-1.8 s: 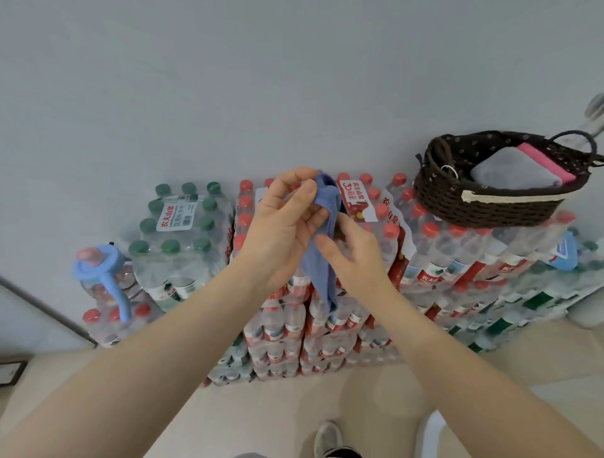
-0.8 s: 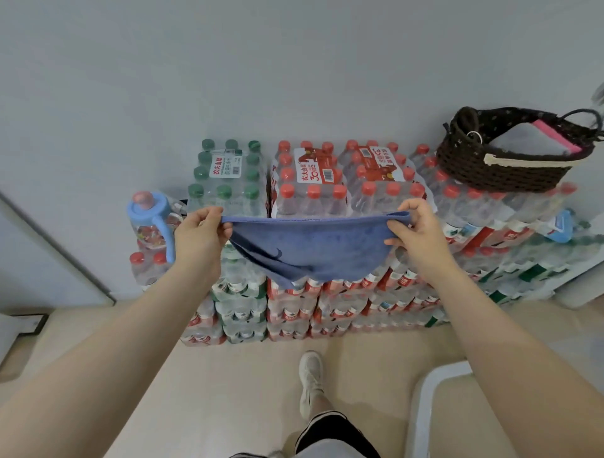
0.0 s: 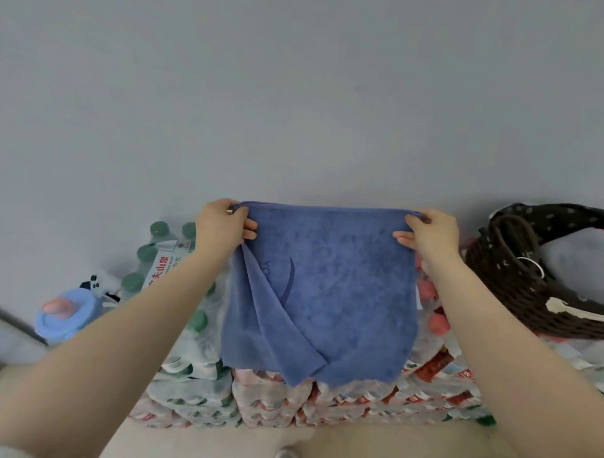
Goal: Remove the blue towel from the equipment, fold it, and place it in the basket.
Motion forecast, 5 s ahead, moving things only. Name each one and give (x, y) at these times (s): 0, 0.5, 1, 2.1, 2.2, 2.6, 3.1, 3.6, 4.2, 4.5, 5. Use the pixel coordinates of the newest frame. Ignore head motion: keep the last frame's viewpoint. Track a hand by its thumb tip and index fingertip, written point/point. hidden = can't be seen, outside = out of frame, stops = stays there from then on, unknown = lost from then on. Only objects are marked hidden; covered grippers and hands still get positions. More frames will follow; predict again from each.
blue towel: (323, 291) (320, 284) (319, 277) (319, 286) (320, 288) (316, 319) (317, 329) (331, 289) (327, 283) (325, 281) (323, 274)
left hand: (240, 208)/(249, 211) (265, 225)/(252, 205) (246, 289)/(247, 294) (247, 333)/(245, 335) (242, 331)/(247, 335) (213, 350)/(226, 343) (203, 388)/(236, 343) (256, 249)/(255, 252) (272, 249)/(276, 249) (270, 240)/(265, 241) (269, 223)/(263, 228)
right hand: (410, 217)/(405, 218) (353, 227)/(361, 207) (295, 312)/(313, 307) (397, 336)/(421, 332) (400, 338)/(403, 338) (429, 375)/(434, 356) (429, 385)/(425, 378) (428, 264)/(418, 270) (392, 260)/(396, 265) (396, 247)/(402, 258) (394, 245)/(396, 249)

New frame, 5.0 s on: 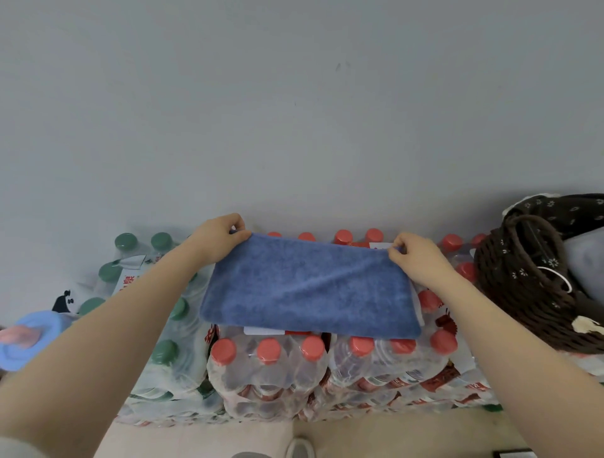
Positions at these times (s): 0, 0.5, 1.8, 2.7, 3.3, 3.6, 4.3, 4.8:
blue towel: (311, 286) (307, 287) (263, 284) (209, 271) (243, 272) (256, 278) (266, 296) (446, 259)
left hand: (248, 231)/(242, 237) (312, 289)/(297, 246) (260, 258)/(253, 232) (201, 247)/(195, 242) (258, 248)/(267, 255) (265, 283)/(278, 265) (256, 300)/(290, 265) (427, 233)/(431, 215)
right hand: (392, 249)/(395, 254) (305, 284)/(317, 248) (293, 257)/(300, 256) (247, 266)/(260, 235) (250, 255)/(275, 257) (281, 293)/(289, 259) (298, 302)/(278, 283) (573, 217)/(488, 223)

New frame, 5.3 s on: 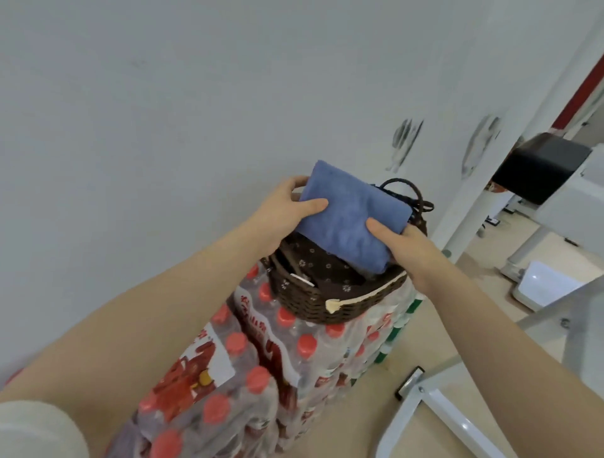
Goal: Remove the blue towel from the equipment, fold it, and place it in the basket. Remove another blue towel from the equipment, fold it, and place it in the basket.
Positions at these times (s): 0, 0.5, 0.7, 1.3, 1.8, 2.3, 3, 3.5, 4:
blue towel: (353, 215) (349, 241) (351, 241) (352, 229) (363, 251) hidden hidden hidden hidden
left hand: (327, 202)/(318, 184) (338, 231)/(330, 231) (336, 233)/(313, 231) (318, 274)/(298, 270) (226, 275)/(225, 271) unknown
right hand: (363, 220)/(365, 217) (364, 251)/(356, 211) (364, 247)/(363, 226) (337, 267)/(320, 238) (231, 261)/(224, 263) unknown

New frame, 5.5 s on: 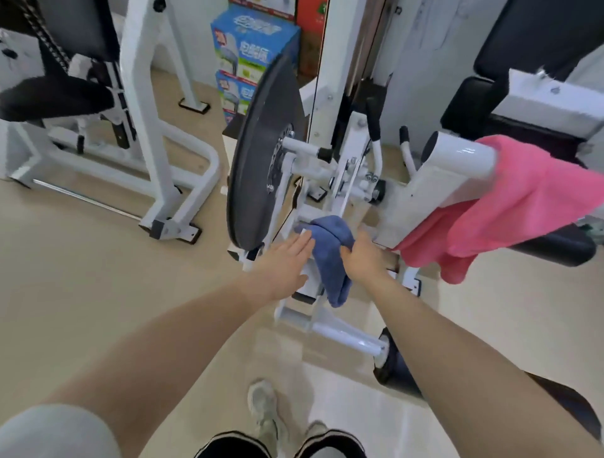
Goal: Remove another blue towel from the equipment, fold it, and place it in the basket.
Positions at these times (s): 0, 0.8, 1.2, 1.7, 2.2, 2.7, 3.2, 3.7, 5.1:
blue towel: (330, 253) (461, 352) outside outside outside outside outside outside outside
left hand: (306, 269)/(310, 230) (533, 342)/(549, 327) outside outside outside outside outside outside outside
right hand: (344, 245)/(352, 241) (541, 396)/(532, 395) outside outside outside outside outside outside outside

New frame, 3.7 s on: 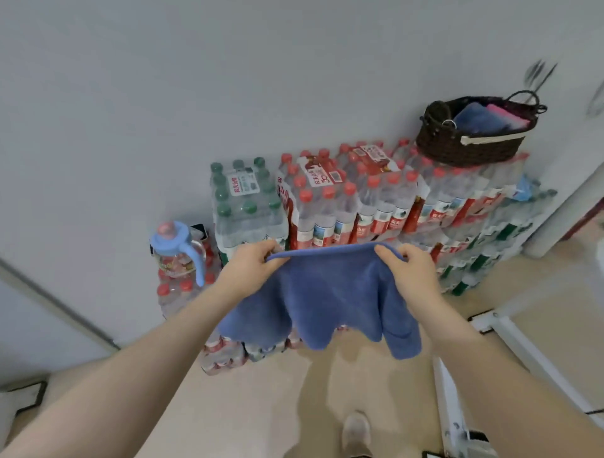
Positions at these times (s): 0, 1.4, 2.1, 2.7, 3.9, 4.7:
blue towel: (326, 295) (308, 174) (327, 174) (351, 168) (306, 174) (291, 183)
left hand: (281, 254)/(273, 265) (353, 156)/(349, 154) (382, 200)/(381, 182) (401, 161)/(397, 161) (240, 170)/(237, 173) (225, 201)/(226, 208)
right hand: (379, 244)/(399, 263) (362, 140)/(360, 142) (385, 153)/(386, 157) (384, 130)/(385, 113) (259, 161)/(258, 159) (228, 170)/(218, 163)

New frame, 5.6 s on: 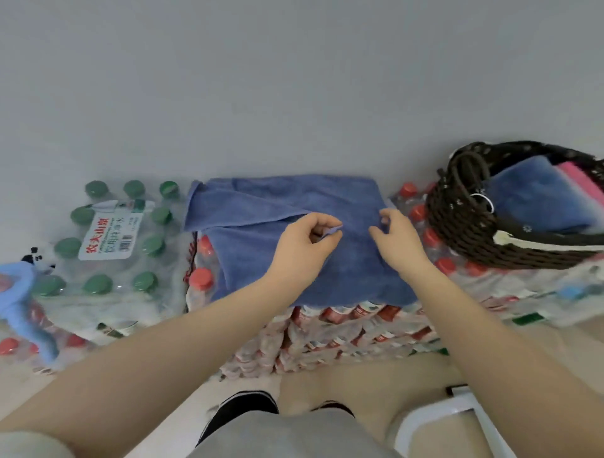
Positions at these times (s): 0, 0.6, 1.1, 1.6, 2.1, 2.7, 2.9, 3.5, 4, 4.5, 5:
blue towel: (297, 236) (331, 246) (347, 245) (348, 244) (345, 243) (372, 303) (354, 325) outside (270, 385) (299, 249) (298, 241)
left hand: (339, 229)/(344, 225) (403, 272)/(407, 277) (420, 252)/(429, 255) (415, 243)/(426, 248) (411, 242)/(418, 251) (405, 223)/(411, 243) (365, 256)/(369, 282) outside (123, 346)/(126, 344) (200, 167)/(205, 172) (225, 164)/(215, 155)
right hand: (372, 228)/(378, 213) (403, 282)/(402, 280) (428, 252)/(430, 253) (419, 251)/(410, 249) (401, 251)/(412, 251) (400, 278)/(403, 250) (380, 294)/(363, 264) (368, 442)/(362, 451) (412, 336)/(401, 325) (393, 172)/(385, 181) (364, 169)/(364, 158)

